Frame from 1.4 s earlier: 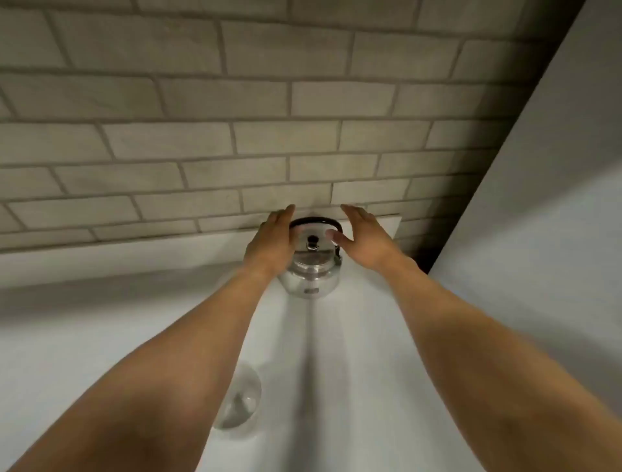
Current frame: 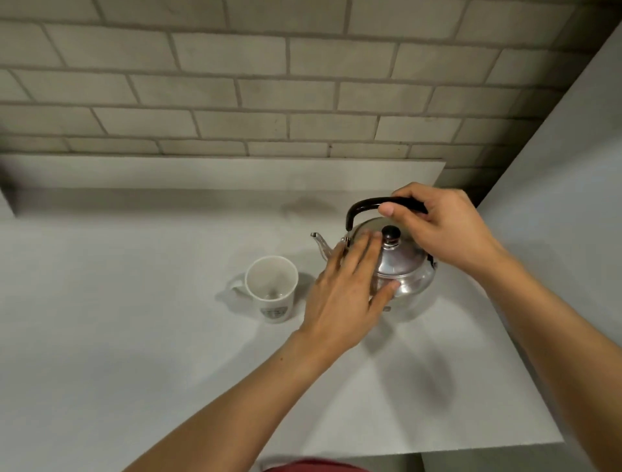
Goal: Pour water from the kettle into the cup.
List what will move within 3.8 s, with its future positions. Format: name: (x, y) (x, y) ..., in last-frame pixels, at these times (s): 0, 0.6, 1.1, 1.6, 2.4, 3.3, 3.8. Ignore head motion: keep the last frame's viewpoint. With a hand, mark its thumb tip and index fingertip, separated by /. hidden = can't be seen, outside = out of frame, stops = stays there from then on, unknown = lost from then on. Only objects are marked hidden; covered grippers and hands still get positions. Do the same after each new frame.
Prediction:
silver kettle with black handle: (391, 258) (368, 268) (373, 259) (387, 259) (393, 255) (392, 250) (387, 247)
left hand: (393, 278)/(373, 232) (379, 274)/(344, 230) (370, 264)/(337, 226) (376, 257)/(346, 219) (377, 251)/(350, 215) (370, 247)/(349, 215) (368, 243)/(350, 214)
right hand: (384, 204)/(384, 203) (328, 208)/(336, 199) (288, 216)/(307, 206) (286, 212)/(305, 202) (280, 213)/(303, 198) (280, 209)/(306, 193) (274, 210)/(301, 192)

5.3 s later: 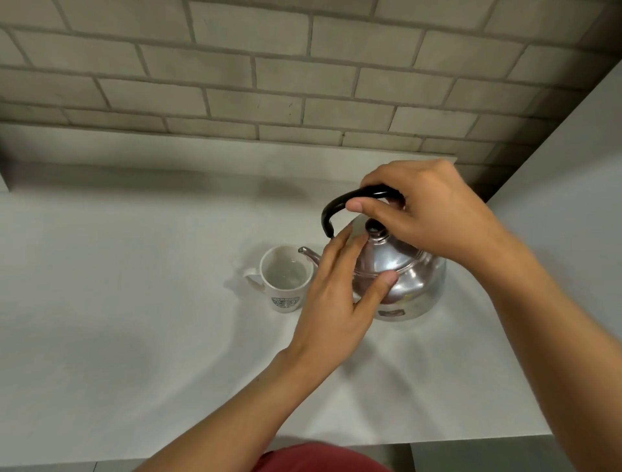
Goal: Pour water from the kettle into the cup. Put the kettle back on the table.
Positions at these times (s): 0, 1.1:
silver kettle with black handle: (389, 263) (361, 192)
left hand: (390, 269)/(371, 231) (336, 150)/(341, 140)
right hand: (351, 197)/(360, 188) (395, 162)/(389, 156)

